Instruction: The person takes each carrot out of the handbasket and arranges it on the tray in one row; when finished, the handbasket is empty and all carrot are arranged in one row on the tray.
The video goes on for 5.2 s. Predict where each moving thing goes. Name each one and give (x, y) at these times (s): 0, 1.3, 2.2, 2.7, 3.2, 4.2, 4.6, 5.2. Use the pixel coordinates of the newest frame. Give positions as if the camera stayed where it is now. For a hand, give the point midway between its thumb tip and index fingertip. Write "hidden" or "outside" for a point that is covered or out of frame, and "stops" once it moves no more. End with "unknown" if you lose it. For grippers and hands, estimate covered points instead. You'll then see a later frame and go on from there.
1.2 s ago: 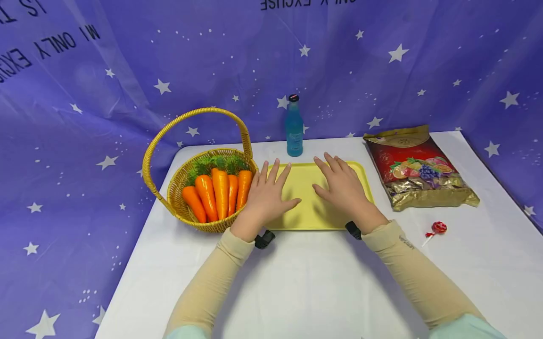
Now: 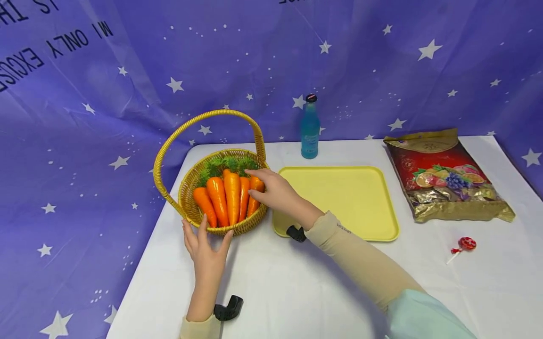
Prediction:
orange carrot: (232, 196) (229, 197) (277, 187) (285, 200) stops
right hand: (245, 182) (217, 196) (269, 181) (278, 196) (274, 201) (254, 188) (218, 196) (206, 208)

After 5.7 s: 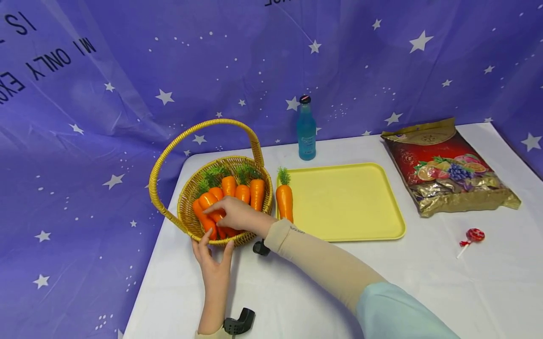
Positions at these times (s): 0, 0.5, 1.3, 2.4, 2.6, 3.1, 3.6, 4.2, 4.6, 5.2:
orange carrot with sparse leaves: (213, 211) (227, 196) (301, 208) stops
orange carrot: (243, 196) (243, 196) (243, 196) (243, 196) (243, 196) (243, 196) (243, 196) (235, 213) (224, 210) (220, 211)
right hand: (208, 219) (219, 200) (293, 206) (291, 208) (296, 203) (246, 189) (231, 199) (226, 199) (221, 196) (214, 197)

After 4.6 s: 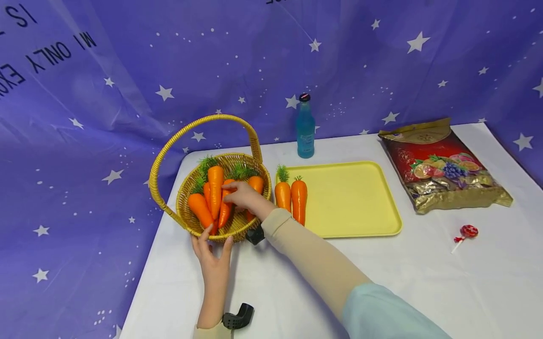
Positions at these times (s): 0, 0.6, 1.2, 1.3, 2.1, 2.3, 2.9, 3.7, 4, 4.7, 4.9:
orange carrot: (227, 203) (222, 206) (221, 196) (222, 193) (286, 199) (316, 202) stops
orange carrot: (216, 189) (216, 189) (216, 189) (216, 189) (216, 189) (216, 189) (216, 189) (216, 189) (216, 189) (236, 197) (236, 197)
right hand: (220, 193) (214, 194) (211, 187) (213, 184) (281, 188) (309, 191) (308, 197) (310, 197) (293, 180) (223, 182) (220, 187)

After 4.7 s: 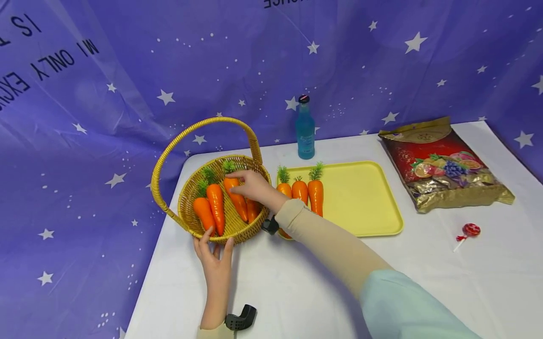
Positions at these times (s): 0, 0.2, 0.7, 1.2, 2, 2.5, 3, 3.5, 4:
orange carrot: (237, 198) (236, 200) (227, 198) (225, 197) (241, 192) (299, 192) (335, 202) (331, 205) (331, 203)
right hand: (224, 183) (222, 189) (215, 195) (214, 194) (231, 190) (292, 188) (330, 195) (325, 200) (327, 185)

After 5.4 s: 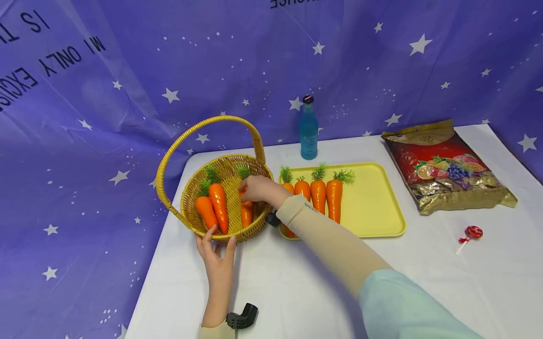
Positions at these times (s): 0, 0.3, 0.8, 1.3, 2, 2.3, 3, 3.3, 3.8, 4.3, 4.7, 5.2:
orange carrot: (247, 206) (235, 206) (227, 204) (224, 199) (254, 191) (304, 197) (353, 204) stops
right hand: (237, 195) (225, 200) (217, 200) (215, 194) (246, 186) (297, 187) (347, 195) (344, 198) (344, 192) (253, 188) (221, 196) (209, 206)

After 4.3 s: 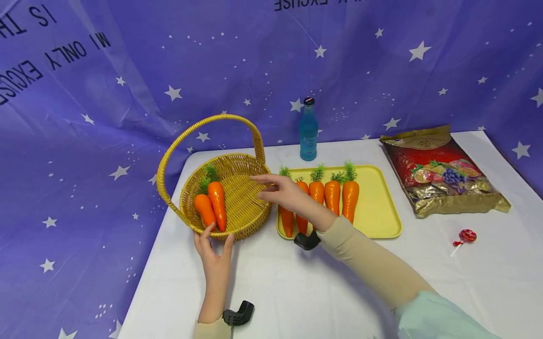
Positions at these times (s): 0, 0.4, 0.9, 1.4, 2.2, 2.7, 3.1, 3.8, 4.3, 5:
orange carrot: (218, 204) (218, 204) (217, 204) (217, 197) (318, 185) (372, 204) (366, 205) stops
orange carrot: (205, 210) (205, 210) (205, 210) (205, 210) (205, 210) (205, 210) (205, 210) (205, 210) (205, 210) (218, 208)
right hand: (253, 186) (221, 195) (208, 204) (207, 199) (314, 185) (365, 203) (361, 204) (313, 199) (228, 195) (214, 202)

